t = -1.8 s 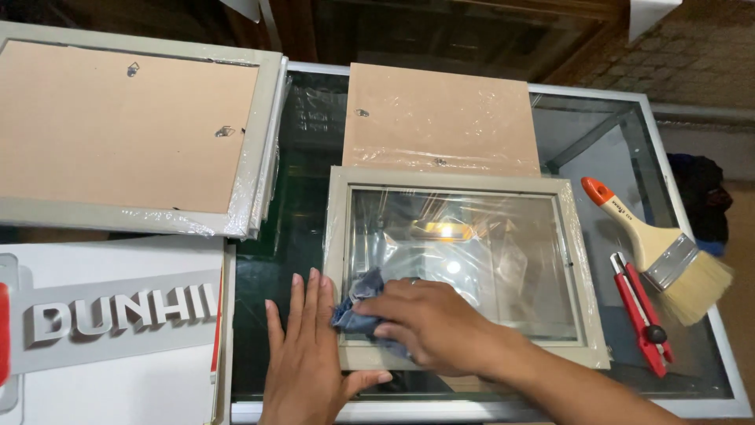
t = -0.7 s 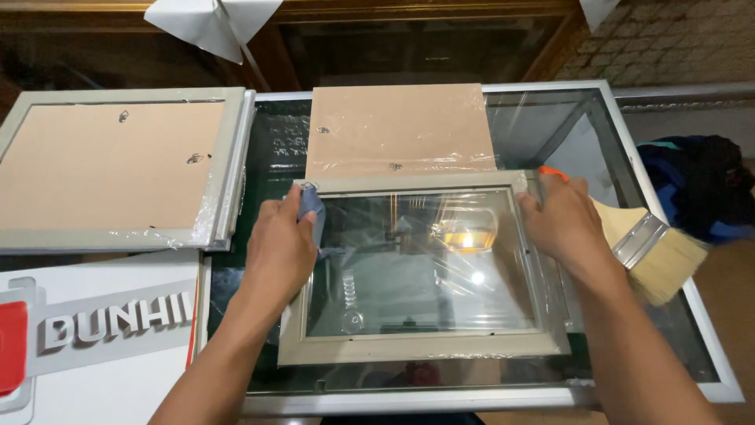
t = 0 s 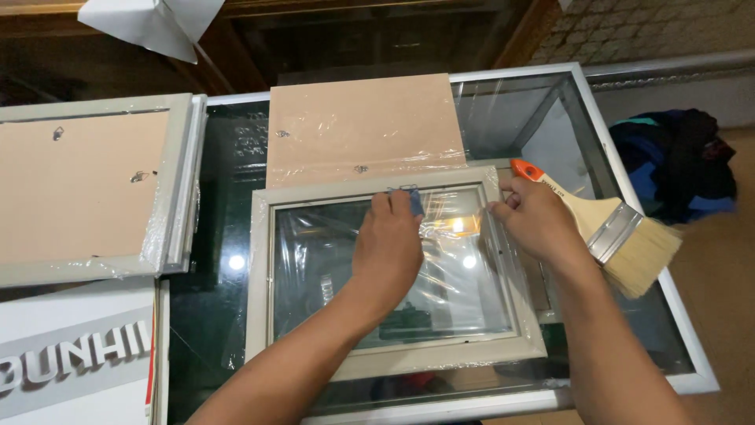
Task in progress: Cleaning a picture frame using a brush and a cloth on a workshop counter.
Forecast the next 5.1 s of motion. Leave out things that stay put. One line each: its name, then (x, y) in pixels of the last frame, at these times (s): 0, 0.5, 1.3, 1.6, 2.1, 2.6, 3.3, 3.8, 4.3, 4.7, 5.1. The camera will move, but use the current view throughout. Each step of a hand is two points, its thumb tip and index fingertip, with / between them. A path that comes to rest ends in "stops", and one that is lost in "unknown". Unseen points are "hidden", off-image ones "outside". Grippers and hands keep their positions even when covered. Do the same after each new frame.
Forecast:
blue denim cloth: (412, 202) (482, 195) (510, 325) (414, 331) (308, 277) (360, 270) (401, 279) (382, 218) (476, 207) (284, 227) (292, 318)
left hand: (417, 220)/(400, 206) (483, 212)/(469, 199) (473, 329)/(497, 322) (390, 326)/(405, 335) (295, 301)/(285, 259) (349, 326)/(337, 252) (319, 318)/(308, 243) (266, 301)/(261, 268) (269, 316)/(257, 278) (267, 317)/(257, 278) (259, 318)/(246, 279)
right hand: (490, 210)/(498, 192) (494, 210)/(496, 189) (494, 207)/(506, 185) (495, 208)/(507, 185) (414, 263)/(406, 212) (371, 314)/(376, 283) (405, 296)/(409, 302) (396, 248)/(405, 237) (483, 230)/(491, 226) (299, 246)/(299, 223) (333, 329)/(288, 317)

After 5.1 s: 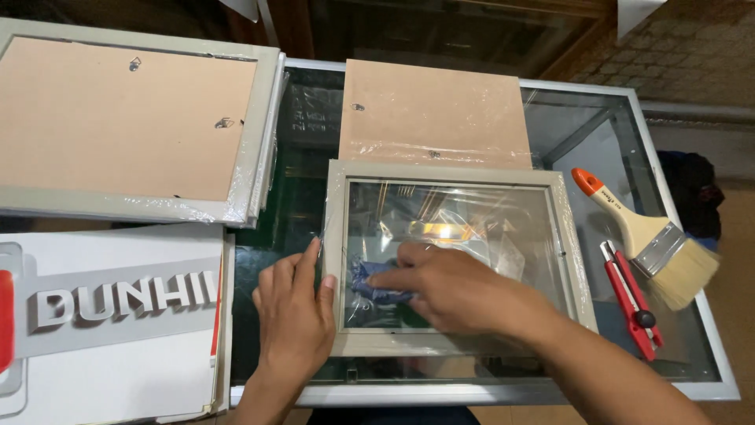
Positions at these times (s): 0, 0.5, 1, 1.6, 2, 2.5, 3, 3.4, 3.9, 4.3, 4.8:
blue denim cloth: (375, 283) (365, 196) (362, 263) (368, 259) (440, 207) (529, 200) (429, 194) (363, 227) (412, 187) (420, 235) (446, 240)
right hand: (417, 298)/(370, 282) (383, 220)/(357, 197) (371, 298)/(362, 256) (383, 294)/(372, 254) (451, 231)/(443, 199) (543, 216)/(537, 196) (445, 213)/(439, 220) (387, 258)/(359, 239) (445, 199)/(419, 174) (465, 246)/(436, 225) (488, 247)/(457, 229)

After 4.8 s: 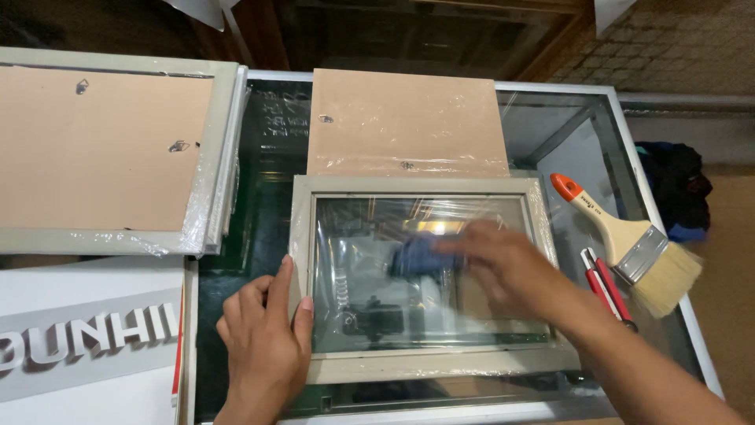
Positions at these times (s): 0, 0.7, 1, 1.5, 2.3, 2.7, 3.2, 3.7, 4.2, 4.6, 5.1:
blue denim cloth: (422, 256) (460, 206) (531, 304) (351, 322) (374, 295) (440, 267) (360, 264) (515, 241) (386, 226) (435, 218) (322, 267)
right hand: (466, 262)/(433, 245) (498, 231)/(475, 210) (588, 326)/(540, 302) (379, 319)/(347, 319) (408, 305)/(370, 293) (473, 280)/(439, 267) (380, 277)/(354, 261) (544, 255)/(517, 235) (412, 231)/(389, 210) (458, 225)/(432, 209) (341, 301)/(322, 286)

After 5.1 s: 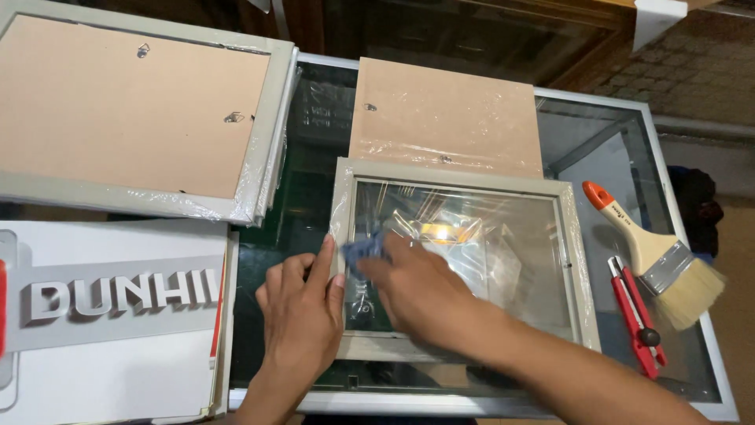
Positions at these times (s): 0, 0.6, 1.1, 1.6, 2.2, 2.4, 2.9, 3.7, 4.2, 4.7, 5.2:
blue denim cloth: (365, 251) (390, 292) (362, 186) (415, 196) (505, 205) (522, 209) (552, 217) (560, 334) (469, 329) (374, 284) (487, 277)
left hand: (340, 280)/(330, 239) (371, 287)/(399, 279) (362, 206)/(348, 177) (407, 222)/(406, 211) (488, 233)/(489, 219) (507, 235)/(507, 222) (532, 236)/(542, 219) (539, 331)/(558, 329) (458, 327)/(468, 332) (372, 305)/(382, 263) (462, 306)/(411, 238)
right hand: (381, 285)/(362, 270) (396, 304)/(398, 285) (548, 188)/(564, 174) (551, 196)/(554, 176) (555, 199)/(550, 176) (552, 199)/(549, 177) (548, 201)/(551, 176) (551, 201)/(552, 173) (556, 197)/(555, 172) (562, 205)/(584, 167) (492, 298)/(496, 276)

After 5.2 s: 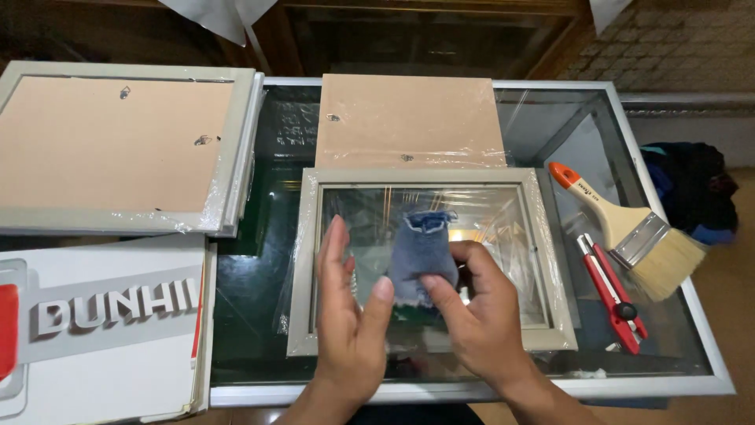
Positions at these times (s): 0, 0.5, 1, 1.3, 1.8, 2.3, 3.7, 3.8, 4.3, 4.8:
blue denim cloth: (422, 257) (409, 270) (364, 254) (502, 210) (433, 216) (353, 218) (532, 176) (587, 105) (581, 121) (581, 121)
wide paintbrush with orange-tipped handle: (625, 228) (625, 228) (625, 228) (625, 228) (625, 228) (625, 228) (625, 228) (625, 228) (616, 216) (386, 196)
left hand: (381, 282)/(339, 227) (409, 305)/(396, 244) (303, 293)/(293, 259) (301, 296)/(292, 259) (300, 295)/(284, 254) (301, 297)/(289, 253) (312, 296)/(296, 252) stops
right hand: (428, 277)/(432, 256) (415, 292)/(431, 281) (381, 280)/(376, 243) (506, 224)/(508, 197) (442, 231)/(430, 201) (368, 234)/(348, 216) (539, 193)/(544, 158) (593, 128)/(608, 100) (588, 203)/(599, 192) (399, 204)/(402, 190)

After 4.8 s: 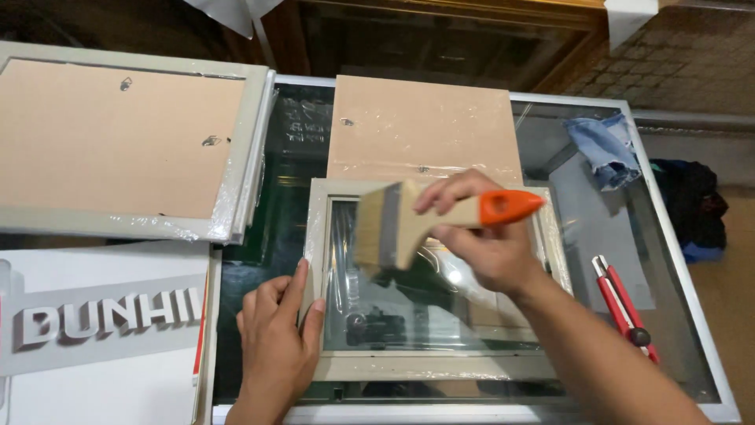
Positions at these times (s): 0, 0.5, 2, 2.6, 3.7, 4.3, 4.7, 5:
wide paintbrush with orange-tipped handle: (422, 220) (562, 218) (563, 291) (374, 331) (524, 226) (562, 363) (464, 216) (475, 344)
left hand: (319, 307)/(306, 264) (316, 307)/(304, 264) (312, 308)/(302, 265) (305, 305)/(298, 264) (368, 382)/(303, 293) (373, 377)/(306, 294) stops
right hand: (435, 229)/(441, 215) (564, 223)/(565, 218) (571, 303)/(565, 290) (374, 339)/(373, 328) (533, 245)/(518, 220) (584, 377)/(549, 355) (471, 239)/(464, 208) (499, 379)/(465, 335)

